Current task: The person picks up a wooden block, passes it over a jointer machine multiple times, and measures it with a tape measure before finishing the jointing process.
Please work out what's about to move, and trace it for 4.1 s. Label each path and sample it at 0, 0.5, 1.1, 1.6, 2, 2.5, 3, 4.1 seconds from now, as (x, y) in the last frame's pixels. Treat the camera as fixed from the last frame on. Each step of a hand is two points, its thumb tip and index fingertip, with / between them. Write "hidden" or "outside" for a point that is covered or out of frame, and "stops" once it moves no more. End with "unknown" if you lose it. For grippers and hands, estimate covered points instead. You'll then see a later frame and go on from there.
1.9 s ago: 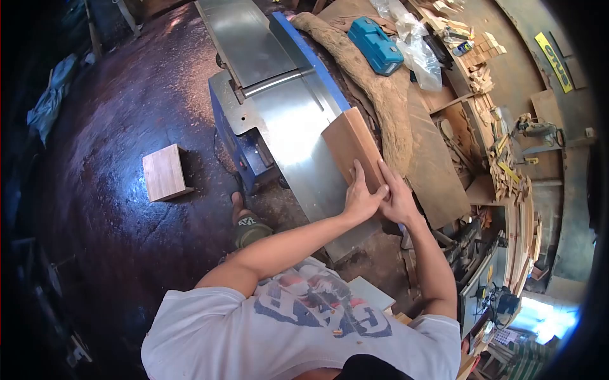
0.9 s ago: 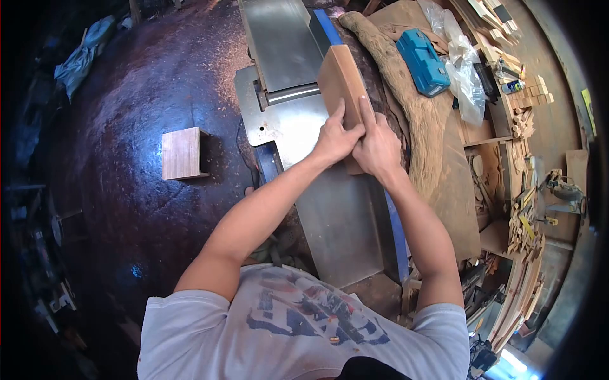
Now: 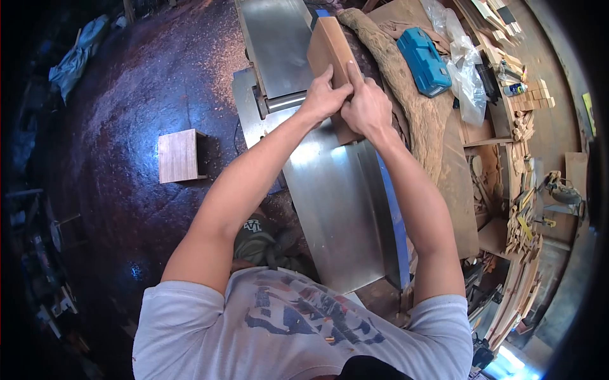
thick rectangular wooden board: (336, 70) (324, 48) (308, 21) (343, 113) (373, 252) (377, 228) (369, 172) (351, 113)
left hand: (350, 85)/(326, 66) (337, 50)/(316, 40) (324, 19)/(309, 14) (277, 141)/(283, 117) (341, 307)/(345, 255) (395, 249)/(368, 213) (386, 192)/(363, 169) (363, 122)/(356, 115)
right hand: (350, 99)/(353, 64) (335, 66)/(336, 33) (319, 33)/(324, 5) (385, 148)/(385, 114) (403, 279)/(394, 240) (383, 262)/(403, 237) (380, 216)/(395, 184) (364, 152)/(375, 115)

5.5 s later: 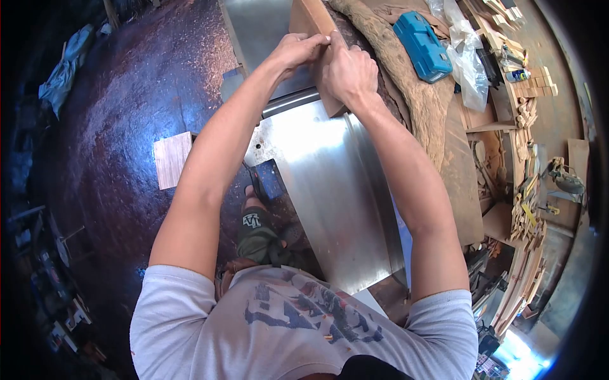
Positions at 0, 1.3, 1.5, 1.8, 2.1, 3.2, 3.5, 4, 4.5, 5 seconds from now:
thick rectangular wooden board: (321, 47) (350, 239) (356, 283) (356, 300) (342, 267) (351, 218) (341, 198) (333, 169) (335, 210) (324, 244)
left hand: (328, 38)/(323, 48) (324, 345)/(308, 261) (355, 360)/(329, 302) (356, 367)/(335, 323) (326, 305)/(326, 278) (362, 225)/(359, 198) (361, 197)/(354, 166) (350, 160)/(337, 129) (350, 211)/(349, 179) (291, 263)/(265, 239)
right hand: (334, 65)/(339, 36) (368, 250)/(331, 216) (368, 285)/(331, 261) (366, 296)/(332, 277) (363, 274)/(364, 253) (348, 258)/(354, 245) (347, 239)/(346, 228) (340, 206)/(337, 198) (329, 247)/(332, 238) (336, 242)/(357, 217)

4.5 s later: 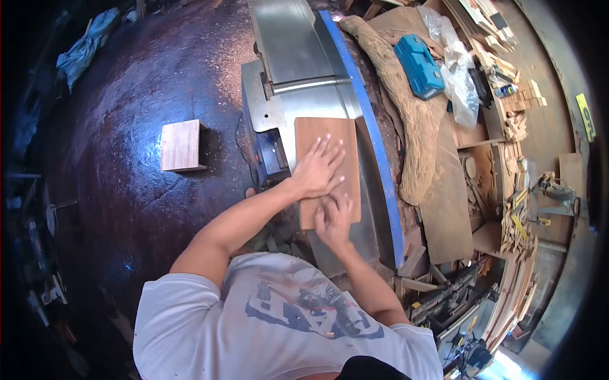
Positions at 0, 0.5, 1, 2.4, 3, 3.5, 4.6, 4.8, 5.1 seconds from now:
thick rectangular wooden board: (327, 173) (315, 208) (323, 226) (327, 126) (325, 115) (320, 95) (305, 59) (304, 54) (301, 49)
left hand: (341, 175)/(341, 147) (282, 224)/(259, 202) (299, 208)/(289, 189) (343, 113)/(330, 87) (340, 104)/(327, 79) (334, 85)/(321, 62) (320, 47)/(307, 30) (318, 42)/(306, 26) (316, 36)/(304, 21)
right hand: (320, 210)/(324, 200) (326, 206)/(347, 183) (326, 264)/(352, 250) (328, 157)/(332, 138) (328, 142)/(329, 127) (322, 118)/(323, 106) (304, 75)/(308, 63) (302, 68)/(306, 57) (299, 60)/(304, 50)

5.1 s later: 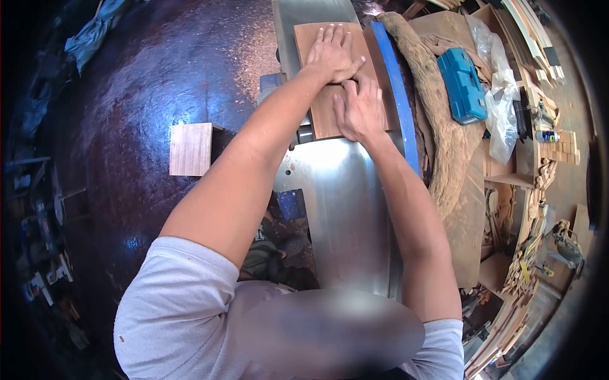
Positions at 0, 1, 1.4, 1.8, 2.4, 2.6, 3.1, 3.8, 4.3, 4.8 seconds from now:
thick rectangular wooden board: (341, 76) (256, 26) (130, 171) (172, 294) (217, 315) (227, 325) (288, 304) (307, 320) (301, 331) (290, 333)
left hand: (362, 58)/(346, 31) (227, 17)/(238, 35) (154, 183)/(173, 193) (210, 301)/(221, 317) (226, 322)/(263, 336) (232, 334)/(269, 339) (263, 309)/(293, 305) (279, 322)/(292, 296) (278, 307)/(299, 304) (289, 333)/(296, 315)
right hand: (337, 98)/(345, 83) (191, 75)/(195, 59) (259, 272)/(254, 256) (295, 329)/(291, 314) (304, 336)/(303, 319) (304, 336)/(303, 320) (303, 349)/(302, 332) (327, 361)/(315, 338) outside/(300, 368) outside/(294, 370)

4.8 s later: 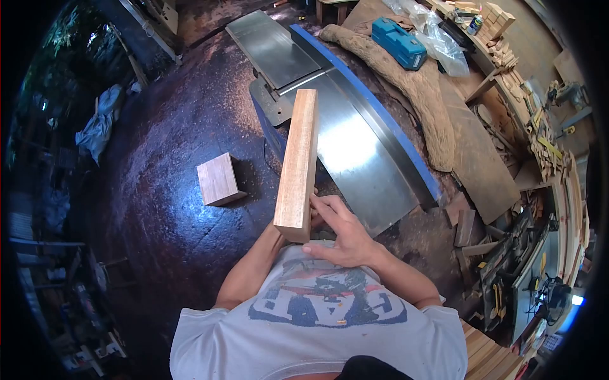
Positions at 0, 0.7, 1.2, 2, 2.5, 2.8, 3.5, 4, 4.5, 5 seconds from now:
thick rectangular wooden board: (298, 164) (321, 165) (316, 163) (362, 159) (352, 141) (340, 122) (324, 101) (317, 92) (304, 77) (294, 66)
left hand: (309, 196)/(315, 192) (297, 176)/(316, 177) (318, 178)/(335, 178) (327, 187)/(324, 179) (361, 121)/(343, 103) (343, 102)/(328, 89) (327, 81)/(313, 72) (318, 73)/(305, 65) (304, 59)/(293, 51) (295, 48)/(284, 42)
right hand: (305, 250)/(312, 195) (319, 241)/(337, 197) (310, 225)/(334, 171) (395, 190)/(380, 169) (357, 174)/(361, 151) (341, 149)/(343, 128) (326, 124)/(326, 107) (318, 109)/(318, 96) (302, 91)/(301, 78) (290, 78)/(289, 65)

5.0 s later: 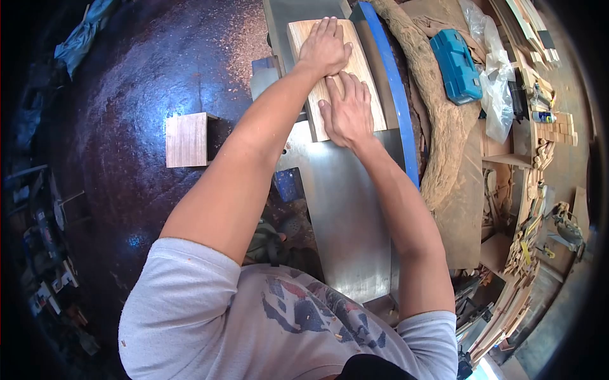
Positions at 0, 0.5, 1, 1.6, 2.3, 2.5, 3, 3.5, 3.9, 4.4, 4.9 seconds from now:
thick rectangular wooden board: (336, 76) (331, 58) (321, 31) (194, 29) (343, 276) (357, 266) (364, 257) (360, 204) (357, 180) (355, 172) (353, 165)
left hand: (350, 43)/(336, 21) (343, 26)/(330, 8) outside (200, 29)/(224, 39) (311, 254)/(319, 244) (344, 268)/(333, 249) (379, 245)/(377, 213) unknown
right hand: (322, 102)/(330, 77) (316, 80)/(325, 55) (308, 46)/(315, 26) (203, 117)/(203, 86) (339, 326)/(359, 304) (362, 301)/(367, 289) (359, 281)/(367, 266) (353, 238)/(363, 216) (351, 216)/(360, 193) (351, 208)/(359, 185) (350, 201)/(357, 177)

